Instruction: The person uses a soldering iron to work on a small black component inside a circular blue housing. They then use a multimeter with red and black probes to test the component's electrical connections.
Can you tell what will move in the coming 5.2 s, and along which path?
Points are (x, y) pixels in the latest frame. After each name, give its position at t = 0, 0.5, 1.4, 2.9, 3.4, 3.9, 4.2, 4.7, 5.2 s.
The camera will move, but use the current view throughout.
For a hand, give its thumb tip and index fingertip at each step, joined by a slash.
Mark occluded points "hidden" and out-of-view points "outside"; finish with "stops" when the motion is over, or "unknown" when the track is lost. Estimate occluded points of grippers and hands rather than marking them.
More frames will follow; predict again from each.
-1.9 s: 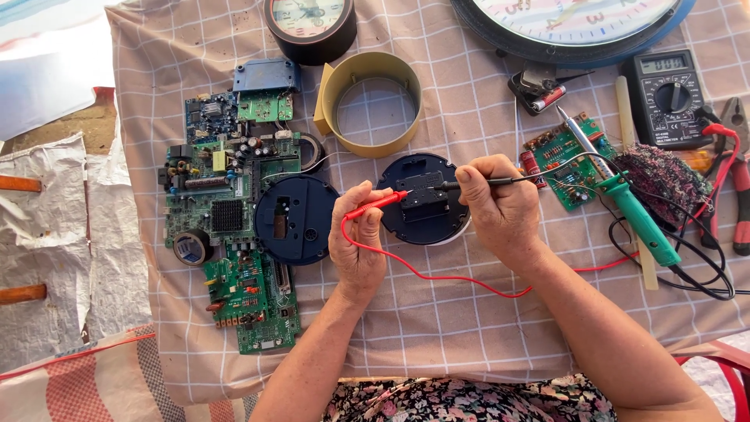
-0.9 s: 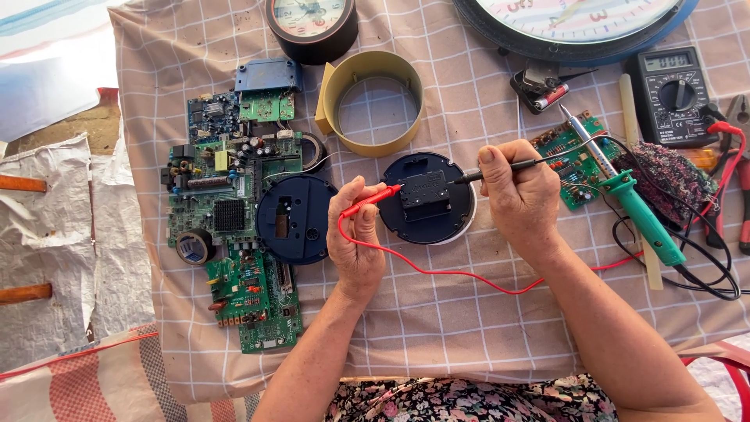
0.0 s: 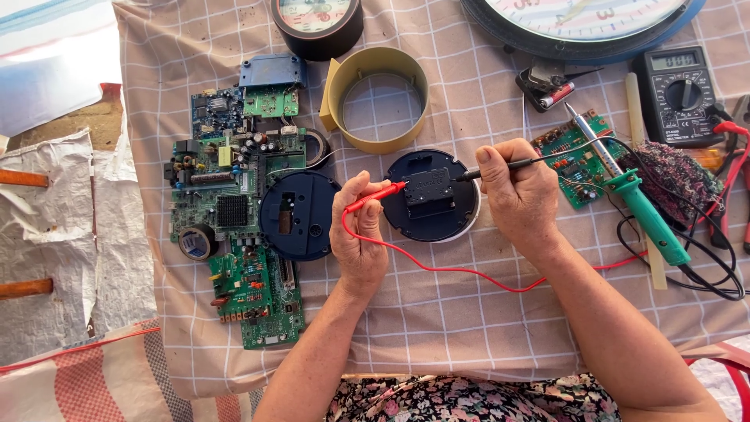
red multimeter probe: (377, 196) (387, 215) (391, 213) (404, 216) (380, 210) (376, 206) stops
black multimeter probe: (497, 169) (482, 187) (478, 189) (483, 190) (505, 176) (496, 176) stops
left hand: (372, 202)/(365, 175) (383, 222)/(374, 190) (389, 219)/(383, 191) (402, 223)/(397, 197) (374, 221)/(365, 191) (372, 213)/(362, 185) stops
right hand: (486, 146)/(486, 164) (471, 166)/(471, 181) (463, 170)/(465, 185) (467, 171)/(470, 186) (501, 151)/(496, 172) (489, 151)/(487, 173) stops

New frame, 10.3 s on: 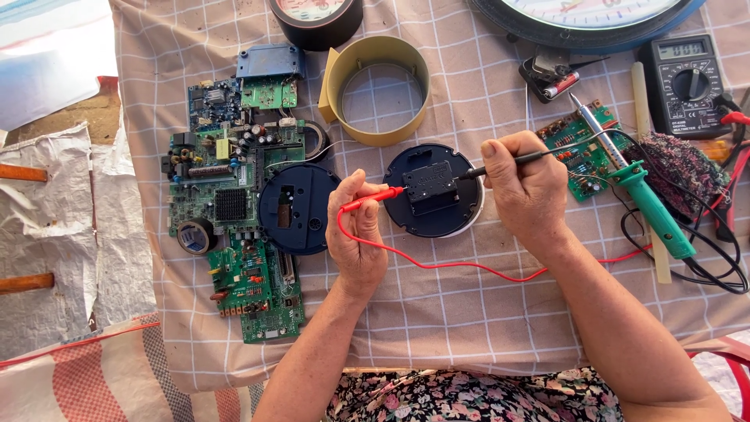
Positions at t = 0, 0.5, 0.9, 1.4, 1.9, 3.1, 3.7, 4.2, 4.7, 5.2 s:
red multimeter probe: (374, 197) (387, 208) (389, 205) (388, 205) (387, 205) (388, 206) (397, 206) (406, 208) stops
black multimeter probe: (500, 165) (486, 184) (484, 182) (484, 179) (483, 179) (485, 176) (486, 173) (484, 172) stops
left hand: (368, 204)/(359, 176) (385, 212)/(376, 184) (387, 211)/(381, 182) (384, 210)/(379, 182) (384, 210)/(378, 182) (384, 212)/(377, 184) (399, 211)/(393, 184) (407, 209)/(405, 186) stops
right hand: (491, 139)/(490, 158) (471, 164)/(472, 177) (465, 164)/(467, 178) (467, 162)/(469, 177) (466, 161)/(468, 175) (466, 158)/(469, 174) (465, 155)/(470, 171) (466, 154)/(469, 170) (466, 153)/(469, 169) (457, 160)/(461, 173)

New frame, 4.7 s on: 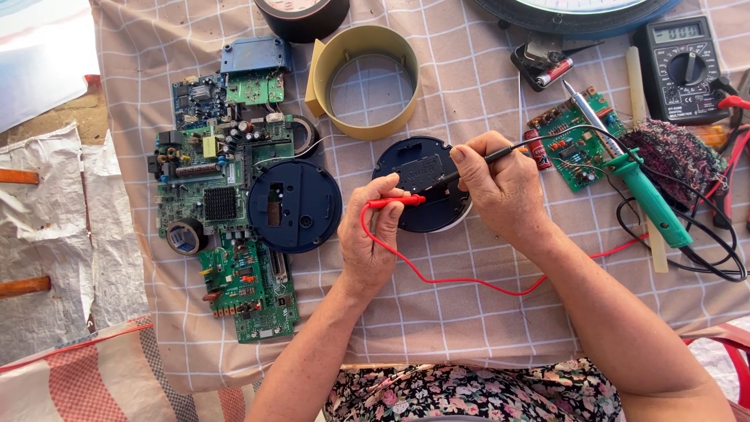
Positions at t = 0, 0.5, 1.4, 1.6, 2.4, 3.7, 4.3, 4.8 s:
red multimeter probe: (395, 202) (397, 201) (370, 197) (369, 198) (360, 191) stops
black multimeter probe: (477, 164) (471, 165) (472, 169) (469, 171) (495, 156) stops
left hand: (394, 202)/(393, 179) (398, 200)/(398, 178) (363, 194)/(369, 190) (364, 193)/(369, 191) (353, 191)/(357, 187) stops
right hand: (458, 145)/(461, 161) (448, 152)/(453, 166) (450, 154)/(451, 169) (446, 158)/(451, 172) (479, 133)/(479, 150) stops

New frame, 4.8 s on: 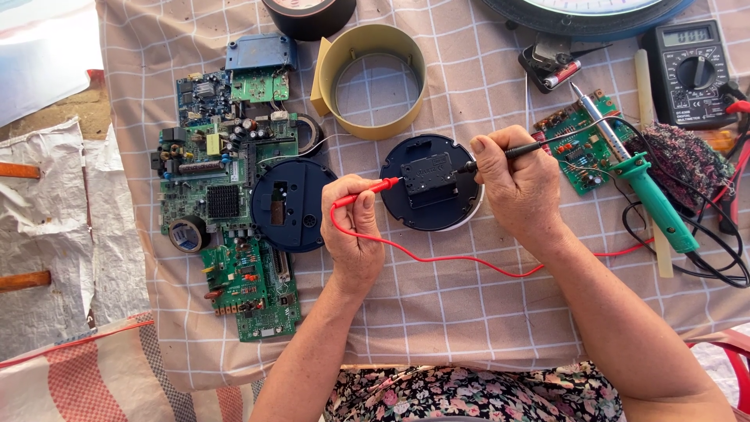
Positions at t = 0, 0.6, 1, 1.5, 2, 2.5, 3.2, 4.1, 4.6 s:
red multimeter probe: (368, 191) (367, 193) (376, 202) (383, 201) (383, 200) stops
left hand: (363, 191)/(368, 187) (363, 191)/(367, 187) (374, 199)/(378, 197) (382, 201)/(386, 196) (381, 200)/(383, 197) stops
right hand: (481, 136)/(482, 154) (480, 135)/(481, 154) (476, 144)/(475, 160) (473, 143)/(475, 158) (472, 144)/(474, 159) (472, 143)/(474, 158) (472, 144)/(473, 158) (461, 148)/(465, 162) (460, 149)/(466, 163)

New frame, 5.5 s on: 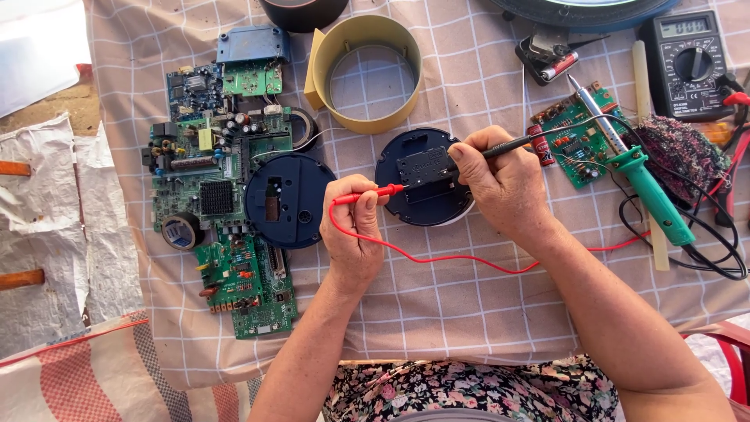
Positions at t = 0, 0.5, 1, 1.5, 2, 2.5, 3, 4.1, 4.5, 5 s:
red multimeter probe: (370, 195) (371, 195) (370, 194) (373, 197) (378, 198) (382, 198) (399, 199) (401, 196) (378, 188) (375, 188)
left hand: (367, 192)/(373, 190) (366, 192)/(372, 191) (366, 193)/(372, 189) (371, 196)/(377, 192) (375, 197)/(381, 193) (378, 198)/(384, 192) (399, 198)/(400, 190) (402, 194)/(401, 186) (374, 188)/(376, 180) (372, 189)/(374, 181)
right hand: (456, 142)/(462, 156) (486, 125)/(484, 142) (489, 122)/(486, 140) (489, 121)/(489, 143) (489, 119)/(487, 142) (486, 123)/(485, 143) (484, 123)/(481, 142) (462, 137)/(469, 150) (475, 130)/(469, 146) (472, 132)/(477, 144)

